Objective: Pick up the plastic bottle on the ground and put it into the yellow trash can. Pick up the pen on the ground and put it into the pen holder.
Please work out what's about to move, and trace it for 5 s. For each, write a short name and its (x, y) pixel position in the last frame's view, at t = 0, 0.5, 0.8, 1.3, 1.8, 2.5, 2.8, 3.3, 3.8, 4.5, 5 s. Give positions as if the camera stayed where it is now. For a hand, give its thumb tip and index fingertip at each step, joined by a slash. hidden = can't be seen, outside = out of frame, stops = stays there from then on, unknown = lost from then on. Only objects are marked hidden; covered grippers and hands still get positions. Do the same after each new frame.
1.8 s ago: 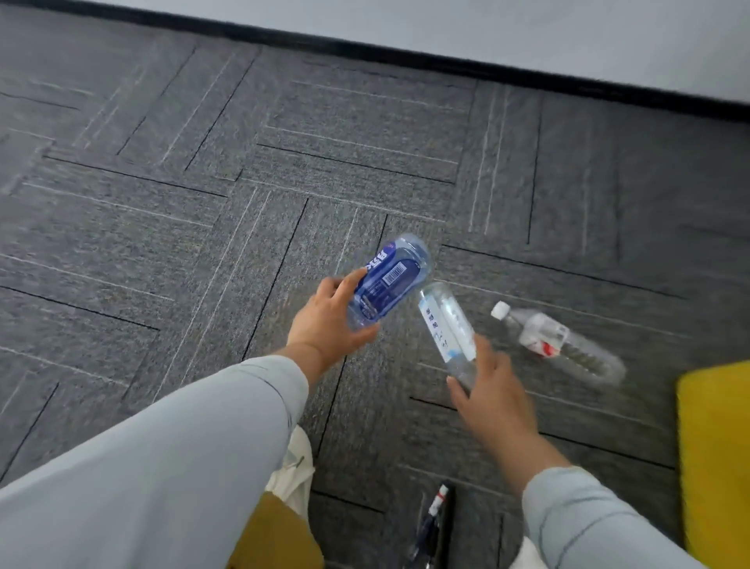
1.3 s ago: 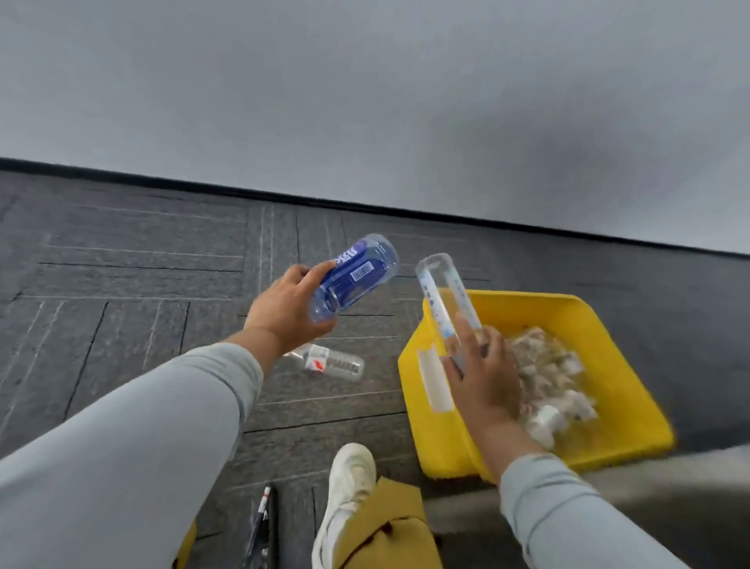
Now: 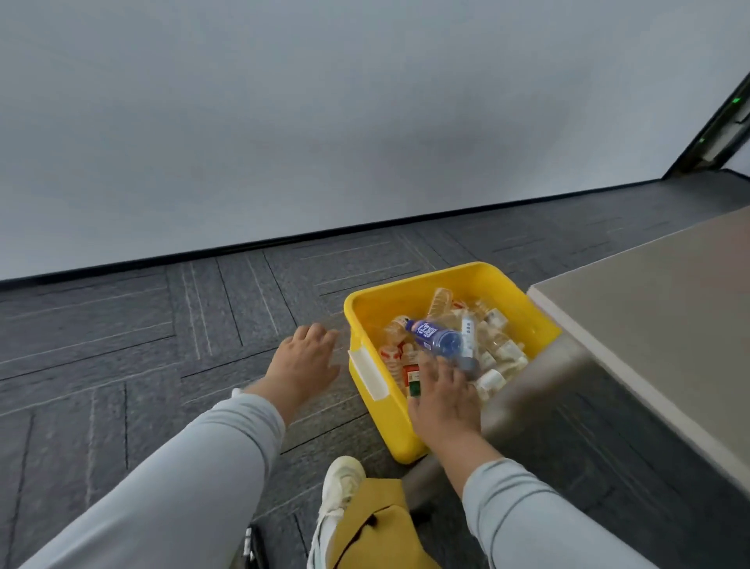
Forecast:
clear bottle with red and white label: (273, 390) (273, 390) (273, 390) (279, 397) (267, 425) (441, 313) (440, 300) (440, 300) (440, 300) (440, 300) hidden
left hand: (343, 358)/(338, 323) (190, 425)/(181, 406) (189, 444)/(184, 436) (188, 461)/(182, 454) (196, 436)/(194, 428) (264, 384)/(263, 366) (241, 451)/(241, 417) outside outside outside outside
right hand: (409, 392)/(423, 346) (282, 410)/(290, 378) (261, 417)/(263, 391) (280, 427)/(274, 387) (267, 446)/(267, 410) (386, 373)/(398, 328) (366, 463)/(377, 405) outside/(310, 539) outside outside outside

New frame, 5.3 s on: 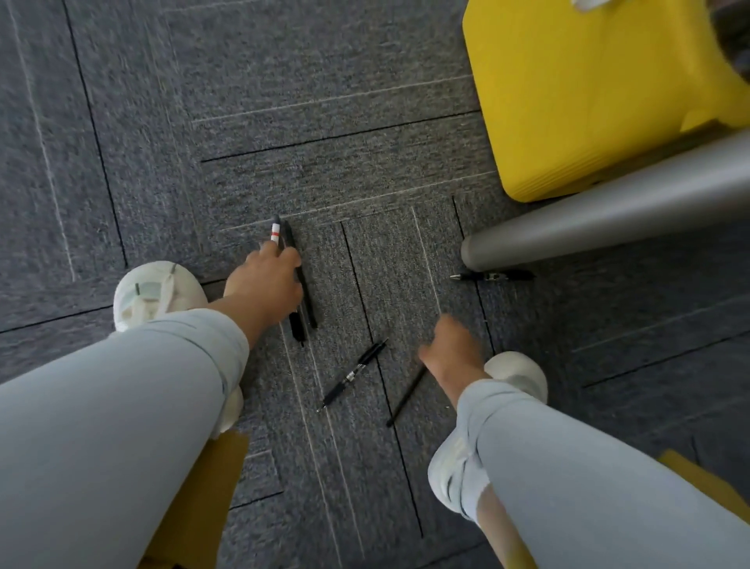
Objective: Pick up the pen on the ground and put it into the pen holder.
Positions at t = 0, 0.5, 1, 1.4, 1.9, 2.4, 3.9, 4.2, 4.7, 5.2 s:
bunch of pens, one with a red and white label: (292, 279) (292, 279) (292, 279) (292, 279) (288, 282) (292, 284) (238, 170) outside hidden hidden
thin black pencil-like pen: (412, 387) (432, 320) (434, 307) (435, 297) (405, 284) (403, 284) (367, 289) (541, 122) hidden hidden
black click pen: (492, 277) (492, 277) (486, 278) (448, 297) (415, 296) (412, 295) (381, 289) (551, 157) hidden hidden
black click pen: (352, 375) (352, 375) (352, 375) (352, 375) (352, 375) (352, 375) (386, 295) (568, 175) hidden hidden
left hand: (297, 281)/(293, 260) (298, 284)/(292, 261) (295, 285)/(294, 255) (279, 272)/(256, 259) (276, 285)/(260, 275) (296, 283)/(278, 293) (244, 172)/(237, 195) unknown
right hand: (424, 345)/(439, 334) (427, 330)/(432, 333) (505, 296)/(498, 276) (446, 304)/(456, 295) (417, 301)/(418, 289) (414, 298)/(416, 290) (380, 307)/(385, 283) (525, 178)/(518, 200) unknown

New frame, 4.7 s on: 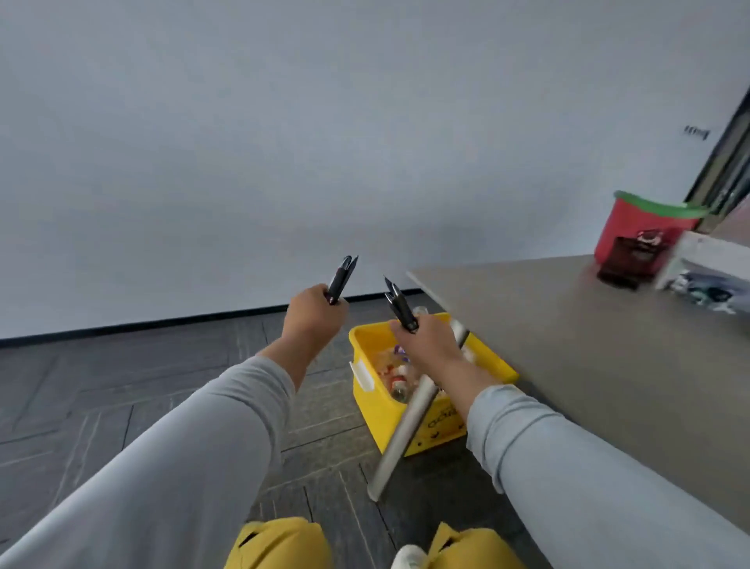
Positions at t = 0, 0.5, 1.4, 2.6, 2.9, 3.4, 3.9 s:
bunch of pens, one with a red and white label: (337, 285) (491, 244) (617, 199) (604, 182) (605, 188) (653, 185) (649, 226)
thin black pencil-like pen: (404, 311) (611, 271) (743, 246) (696, 191) (673, 226) (649, 249) hidden
black click pen: (407, 318) (610, 288) (736, 254) (692, 194) (672, 229) (645, 260) (645, 260)
black click pen: (407, 323) (612, 298) (732, 262) (687, 197) (670, 229) (632, 254) hidden
left hand: (338, 299)/(337, 305) (486, 264)/(485, 283) (624, 205)/(625, 211) (611, 183)/(601, 190) (614, 188)/(604, 195) (663, 181)/(666, 193) (664, 226)/(661, 225)
right hand: (390, 320)/(404, 340) (578, 284)/(605, 325) (706, 244)/(708, 263) (684, 184)/(674, 195) (657, 220)/(647, 234) (677, 269)/(672, 281) (682, 302)/(682, 305)

